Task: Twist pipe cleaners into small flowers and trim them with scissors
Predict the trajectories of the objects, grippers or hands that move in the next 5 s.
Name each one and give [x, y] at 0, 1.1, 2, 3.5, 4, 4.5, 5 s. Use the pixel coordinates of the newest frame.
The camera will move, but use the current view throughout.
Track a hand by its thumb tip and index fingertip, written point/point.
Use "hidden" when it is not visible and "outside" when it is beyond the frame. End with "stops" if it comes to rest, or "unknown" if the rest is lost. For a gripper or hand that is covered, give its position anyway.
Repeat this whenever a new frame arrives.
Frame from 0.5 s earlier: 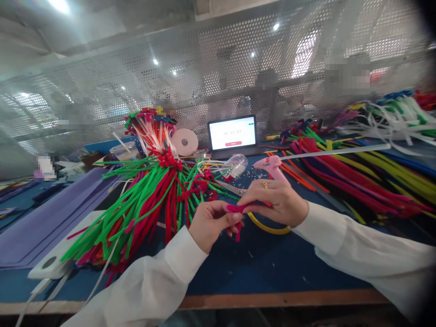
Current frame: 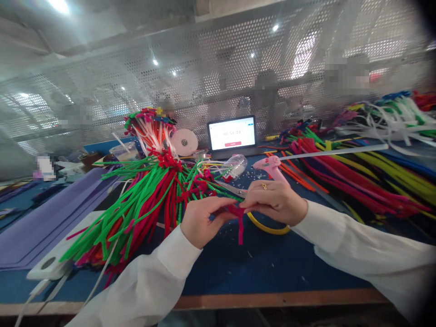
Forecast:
left hand: [236, 216]/[240, 205] [240, 212]/[237, 217] [240, 214]/[239, 213] [221, 210]/[229, 206] [230, 213]/[236, 208] [231, 215]/[237, 217] [229, 211]/[235, 210]
right hand: [248, 208]/[244, 209] [246, 223]/[234, 202] [245, 203]/[245, 200] [239, 225]/[241, 226] [241, 212]/[240, 217] [239, 220]/[241, 222] [240, 208]/[239, 213]

